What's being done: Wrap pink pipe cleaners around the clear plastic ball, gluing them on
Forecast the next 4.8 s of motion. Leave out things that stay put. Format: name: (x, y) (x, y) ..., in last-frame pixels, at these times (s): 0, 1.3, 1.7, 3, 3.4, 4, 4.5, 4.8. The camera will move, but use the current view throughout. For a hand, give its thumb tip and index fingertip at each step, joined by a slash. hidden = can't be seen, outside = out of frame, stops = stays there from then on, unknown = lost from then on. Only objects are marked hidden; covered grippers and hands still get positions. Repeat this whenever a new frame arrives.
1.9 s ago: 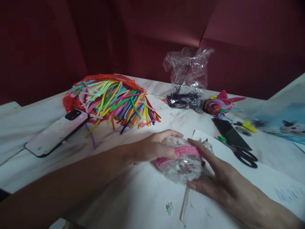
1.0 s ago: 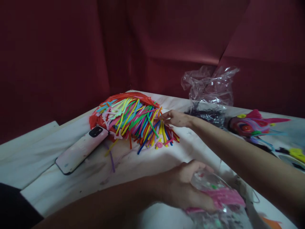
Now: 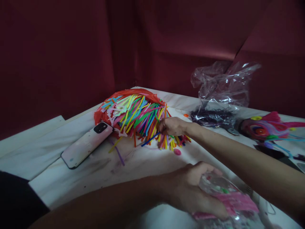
clear plastic ball with pink wrapping: (226, 204) outside outside outside outside outside outside outside
left hand: outside/(227, 182) outside unknown

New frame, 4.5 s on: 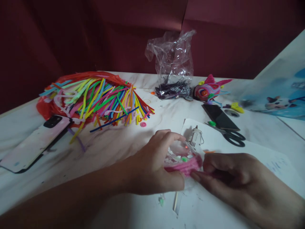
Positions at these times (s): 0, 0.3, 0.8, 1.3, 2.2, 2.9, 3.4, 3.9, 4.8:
pink pipe cleaner: (192, 172) (191, 172) (191, 171) (192, 170) (201, 172) (199, 170) (199, 170) (199, 170) (219, 171)
right hand: (197, 168)/(209, 186) (197, 169)/(209, 189) (197, 170)/(210, 189) (197, 171)/(208, 189) (207, 169)/(212, 184) (210, 168)/(209, 181) (210, 167)/(209, 178) (211, 167)/(210, 178) (207, 166)/(209, 172)

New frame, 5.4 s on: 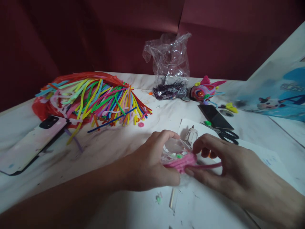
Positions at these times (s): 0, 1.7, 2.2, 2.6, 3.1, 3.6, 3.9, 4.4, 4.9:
clear plastic ball with pink wrapping: (178, 161) (174, 163) (175, 164) (176, 164) (181, 165) (184, 166) (185, 161) (184, 162) (180, 162)
pink pipe cleaner: (211, 166) (199, 164) (202, 165) (205, 167) (211, 169) (232, 165) (234, 158) (239, 158) (231, 155)
left hand: (180, 180)/(180, 142) (174, 183)/(176, 141) (175, 184)/(178, 142) (176, 182)/(179, 143) (183, 184)/(183, 142) (186, 190)/(185, 148) (188, 179)/(184, 141) (185, 178)/(181, 140) (181, 168)/(178, 138)
right hand: (192, 160)/(195, 155) (191, 162)/(187, 151) unknown

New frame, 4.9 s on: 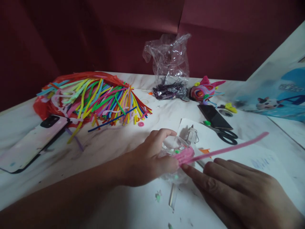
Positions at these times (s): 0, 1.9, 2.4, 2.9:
clear plastic ball with pink wrapping: (178, 158) (159, 161) stops
pink pipe cleaner: (225, 150) (200, 138) (196, 139) (196, 139)
left hand: (178, 162)/(176, 136) (157, 177)/(160, 142) (154, 180)/(160, 145) (158, 178)/(158, 142)

